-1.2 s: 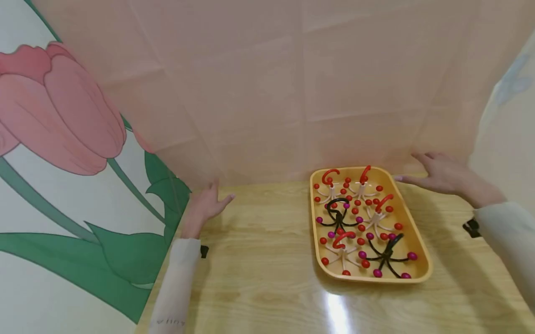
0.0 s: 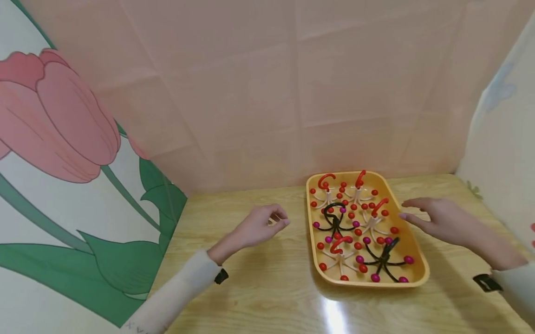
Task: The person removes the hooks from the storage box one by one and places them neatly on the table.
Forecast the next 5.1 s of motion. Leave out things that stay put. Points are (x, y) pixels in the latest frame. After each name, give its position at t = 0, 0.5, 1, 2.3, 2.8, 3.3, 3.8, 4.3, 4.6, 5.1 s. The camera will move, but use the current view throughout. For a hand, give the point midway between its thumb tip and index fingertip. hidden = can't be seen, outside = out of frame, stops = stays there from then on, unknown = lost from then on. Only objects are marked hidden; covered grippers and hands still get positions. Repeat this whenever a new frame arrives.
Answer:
white and red multi-prong hook: (340, 259) (340, 259) (340, 259) (341, 258) (342, 257) (342, 253) (344, 241) (330, 216) (309, 201) (286, 194)
left hand: (299, 222) (332, 232) (351, 245) (351, 251) (350, 250) (350, 246) (349, 231) (326, 200) (304, 184) (284, 178)
right hand: (412, 211) (417, 228) (417, 248) (415, 258) stops

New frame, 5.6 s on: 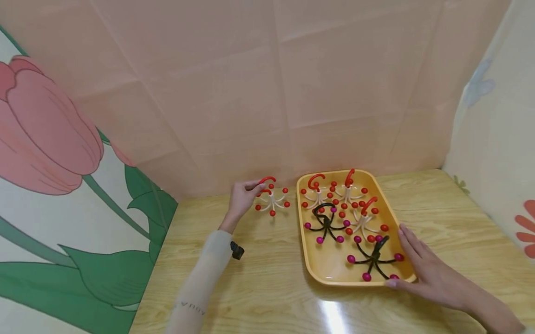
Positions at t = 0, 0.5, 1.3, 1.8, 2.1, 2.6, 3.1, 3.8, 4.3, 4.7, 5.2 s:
left hand: (275, 183) (277, 185) (278, 185) (278, 181) (283, 181) (310, 194) (339, 213) (372, 245) (385, 248) (394, 250) (392, 248)

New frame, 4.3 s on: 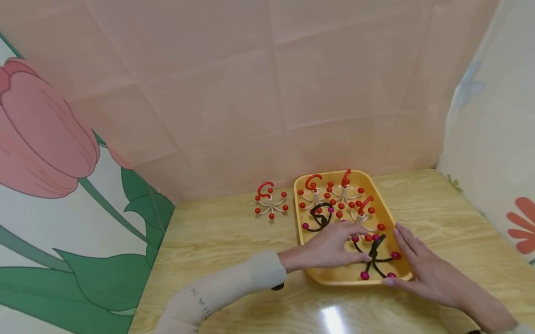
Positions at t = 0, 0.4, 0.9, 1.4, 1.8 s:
left hand: (382, 247) (391, 248) (389, 247) (386, 244) (382, 235)

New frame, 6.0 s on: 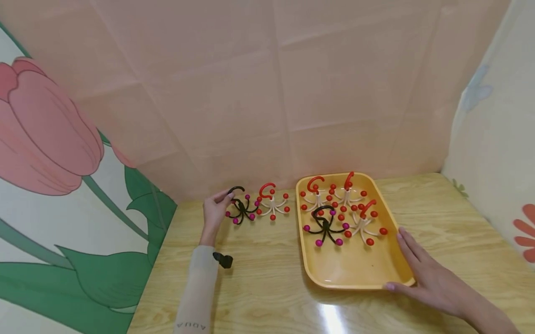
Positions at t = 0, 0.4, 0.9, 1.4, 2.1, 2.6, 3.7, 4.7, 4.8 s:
black hook with magenta tips: (325, 225) (325, 225) (325, 225) (325, 225) (325, 225) (325, 225) (325, 226) (315, 210) (311, 209)
left hand: (242, 192) (242, 193) (240, 191) (256, 180) (314, 194) (333, 209) (332, 213) (318, 193) (314, 191)

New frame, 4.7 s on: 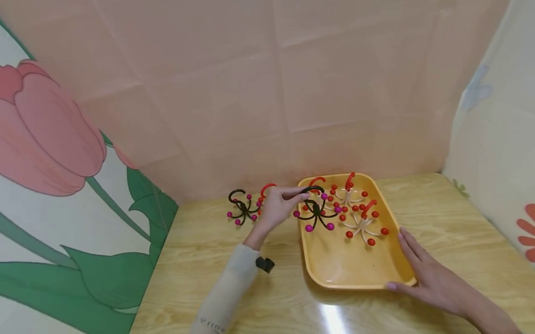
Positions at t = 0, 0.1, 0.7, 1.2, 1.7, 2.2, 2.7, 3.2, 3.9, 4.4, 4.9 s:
black hook with magenta tips: (316, 210) (312, 209) (286, 210) (274, 220) (274, 225) stops
left hand: (319, 193) (315, 191) (286, 192) (274, 203) (276, 209) (275, 212) (276, 212) (285, 199) (347, 193) (374, 204) (379, 210)

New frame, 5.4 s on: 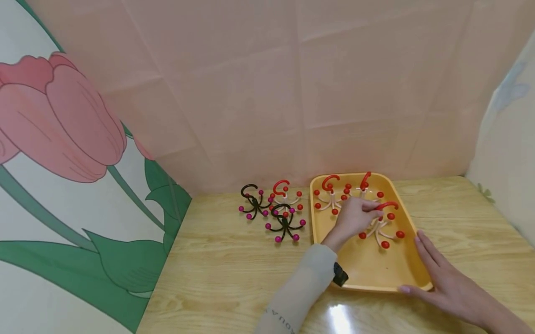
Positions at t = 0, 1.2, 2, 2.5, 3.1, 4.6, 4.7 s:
white and red multi-prong hook: (377, 225) (369, 209) (310, 195) (268, 197) (246, 216) (248, 229) (248, 229)
left hand: (394, 209) (379, 191) (314, 175) (268, 180) (244, 199) (247, 216) (246, 216)

